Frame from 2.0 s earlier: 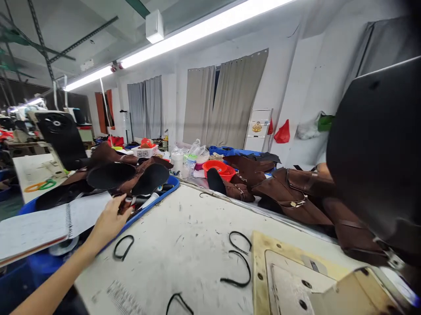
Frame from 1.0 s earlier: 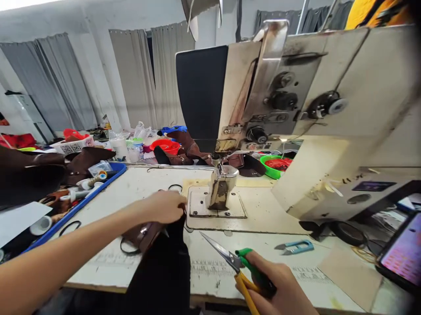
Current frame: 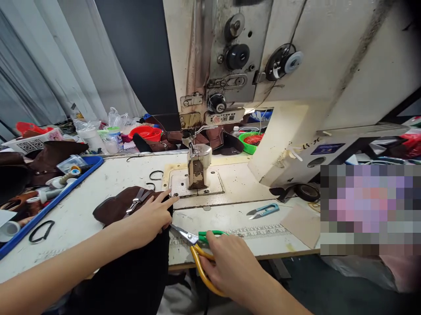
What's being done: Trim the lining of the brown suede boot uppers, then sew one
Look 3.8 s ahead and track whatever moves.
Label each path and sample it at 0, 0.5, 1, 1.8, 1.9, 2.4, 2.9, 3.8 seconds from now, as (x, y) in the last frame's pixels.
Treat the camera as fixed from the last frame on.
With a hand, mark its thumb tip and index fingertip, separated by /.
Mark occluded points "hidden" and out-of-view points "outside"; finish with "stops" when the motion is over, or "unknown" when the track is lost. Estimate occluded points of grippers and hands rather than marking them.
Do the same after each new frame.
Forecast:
green and yellow handled scissors: (194, 242) (183, 244) (179, 242) (180, 245) (177, 242) (169, 238) (161, 239) (178, 234)
brown suede boot upper: (135, 245) (132, 247) (134, 248) (134, 247) (134, 247) (128, 249) (120, 260) (121, 235)
left hand: (155, 228)/(162, 233) (158, 224)/(161, 233) (165, 217)/(165, 221) (168, 208)/(166, 211) (168, 208)/(166, 211) (167, 208)/(164, 211) (142, 225)/(152, 230) (152, 228)/(149, 217)
right hand: (206, 254)/(209, 252) (191, 256)/(201, 254) (187, 255)/(197, 256) (188, 260)/(194, 259) (185, 257)/(190, 254) (173, 247)/(182, 250) (165, 241)/(171, 242) (187, 240)/(192, 243)

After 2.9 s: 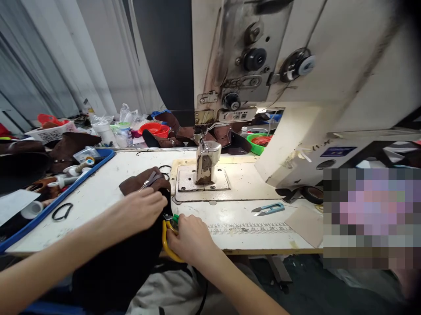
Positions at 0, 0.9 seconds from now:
green and yellow handled scissors: (169, 227) (185, 223)
brown suede boot upper: (135, 238) (134, 221)
left hand: (153, 211)/(162, 217) (160, 217)/(157, 207)
right hand: (173, 228)/(178, 230) (193, 229)/(198, 233)

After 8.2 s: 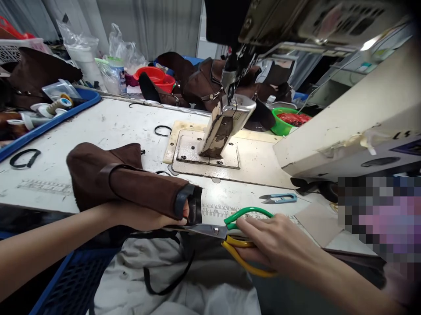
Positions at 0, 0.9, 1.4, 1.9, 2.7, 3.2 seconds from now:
green and yellow handled scissors: (225, 234) (213, 228) (198, 222) (201, 211) (187, 211) (179, 201)
brown suede boot upper: (128, 188) (132, 178) (130, 171) (129, 156) (134, 158) (137, 169)
black lining strip: hidden hidden (204, 204) (205, 197) (216, 185) hidden
left hand: (187, 220)/(183, 223) (191, 217)/(184, 218) (195, 203)/(187, 203) (202, 197)/(191, 199) (209, 180)/(208, 180) (134, 202)/(140, 192)
right hand: (231, 240)/(244, 237) (221, 236)/(232, 234) (212, 234)/(218, 231) (217, 222)/(221, 218) (190, 216)/(189, 206) (182, 208)/(186, 206)

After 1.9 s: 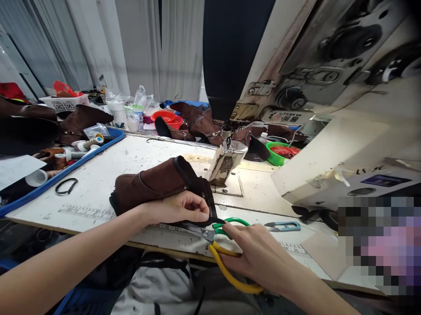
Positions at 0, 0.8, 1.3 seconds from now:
green and yellow handled scissors: (212, 237) (200, 237) (192, 227)
brown suede boot upper: (160, 186) (159, 187) (158, 196)
black lining strip: (217, 220) (225, 212) hidden
left hand: (215, 220)/(205, 223) (219, 207)/(217, 207) (156, 226)/(159, 217)
right hand: (227, 249)/(231, 245) (203, 242)/(201, 232) (195, 234)/(199, 232)

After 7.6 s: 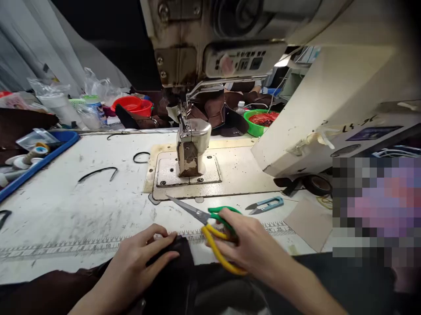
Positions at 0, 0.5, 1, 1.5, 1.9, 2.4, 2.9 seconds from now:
green and yellow handled scissors: (210, 221) (225, 240) (220, 239) (222, 238) (215, 237) (217, 241) (197, 244)
brown suede boot upper: (161, 280) (169, 278) (167, 278) (153, 290) (134, 302) (134, 311) outside
thin black lining strip: hidden hidden hidden hidden (178, 238) (175, 238) (156, 240)
left hand: (171, 250)/(179, 238) (171, 244)/(173, 250) (170, 242)/(172, 250) (177, 241)/(180, 248) (179, 236)/(176, 240) (178, 240)/(177, 242) (168, 227)/(169, 227)
right hand: (215, 241)/(219, 237) (234, 250)/(248, 243) (232, 248)/(244, 238) (233, 245)/(244, 237) (229, 246)/(239, 233) (227, 250)/(236, 245) (209, 252)/(219, 243)

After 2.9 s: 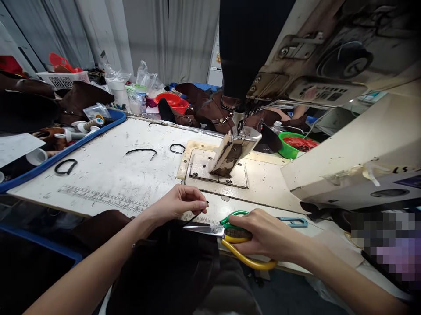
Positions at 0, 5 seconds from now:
green and yellow handled scissors: (222, 232) (189, 210)
left hand: (211, 206)/(206, 208) (122, 107)/(118, 102)
right hand: (232, 242)/(245, 236) (200, 220)/(199, 216)

